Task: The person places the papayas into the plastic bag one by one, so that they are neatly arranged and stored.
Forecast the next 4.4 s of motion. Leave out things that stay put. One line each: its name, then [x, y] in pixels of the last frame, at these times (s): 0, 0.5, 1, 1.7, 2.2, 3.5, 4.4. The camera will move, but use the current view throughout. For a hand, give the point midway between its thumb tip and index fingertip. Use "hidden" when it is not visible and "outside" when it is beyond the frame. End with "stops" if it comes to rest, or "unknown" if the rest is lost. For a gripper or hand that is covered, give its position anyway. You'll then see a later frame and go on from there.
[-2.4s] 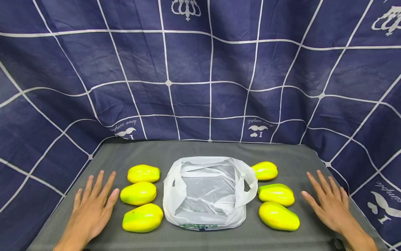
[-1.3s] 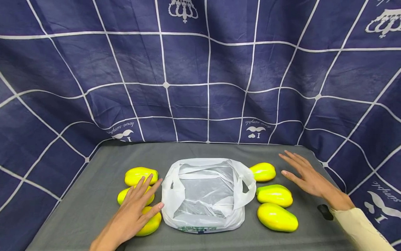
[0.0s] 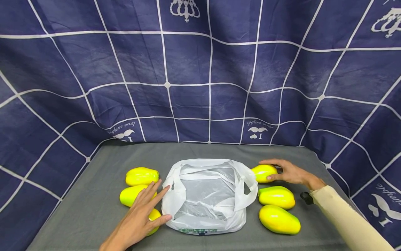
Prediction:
yellow papaya: [264, 174] [265, 175] [266, 174] [271, 168] [270, 163] [242, 163] [219, 166]
right hand: [263, 173] [264, 174] [265, 174] [272, 168] [270, 161] [241, 162] [216, 166]

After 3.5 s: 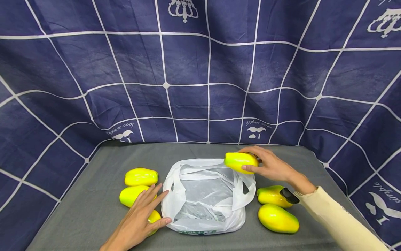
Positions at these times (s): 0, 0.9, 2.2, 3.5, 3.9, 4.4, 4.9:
yellow papaya: [241, 162] [218, 166] [195, 176] stops
right hand: [240, 162] [215, 166] [191, 176] [188, 175] [188, 172] [197, 163] [218, 160]

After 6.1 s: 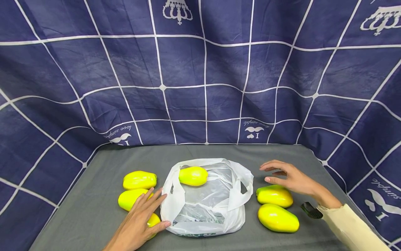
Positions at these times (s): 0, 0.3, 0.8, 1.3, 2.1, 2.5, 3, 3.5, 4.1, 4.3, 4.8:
yellow papaya with green tip: [274, 197] [274, 197] [274, 197] [273, 195] [273, 195] [274, 195] [275, 192] [276, 184] [270, 172] [266, 169] [249, 163]
right hand: [263, 177] [269, 183] [273, 192] [272, 195] [271, 195] [271, 194] [272, 190] [273, 183] [269, 169] [265, 167] [250, 160]

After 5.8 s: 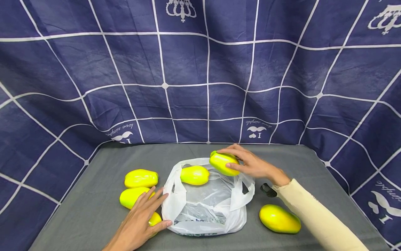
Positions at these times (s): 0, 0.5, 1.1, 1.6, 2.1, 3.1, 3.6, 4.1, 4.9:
yellow papaya with green tip: [225, 164] [222, 171] [225, 174] stops
right hand: [221, 161] [218, 169] [220, 173] [218, 174] [218, 173] [225, 164] [237, 165] [255, 177] [271, 208]

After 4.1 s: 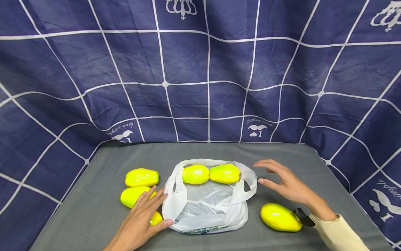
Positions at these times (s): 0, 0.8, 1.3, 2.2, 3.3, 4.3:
yellow papaya: [281, 218] [281, 218] [281, 218] [281, 217] [278, 196] [241, 173]
right hand: [256, 176] [272, 207] [274, 218] [273, 218] [271, 196] [235, 174]

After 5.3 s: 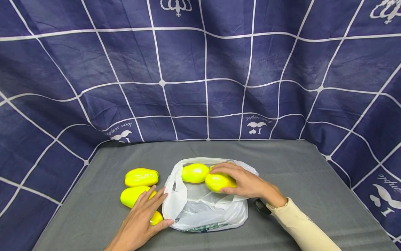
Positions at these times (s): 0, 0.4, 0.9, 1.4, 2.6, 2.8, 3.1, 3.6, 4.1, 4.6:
yellow papaya: [222, 183] [225, 186] [228, 189] stops
right hand: [213, 185] [217, 188] [220, 191] [222, 189] [241, 174] [246, 173] [249, 177] [248, 182] stops

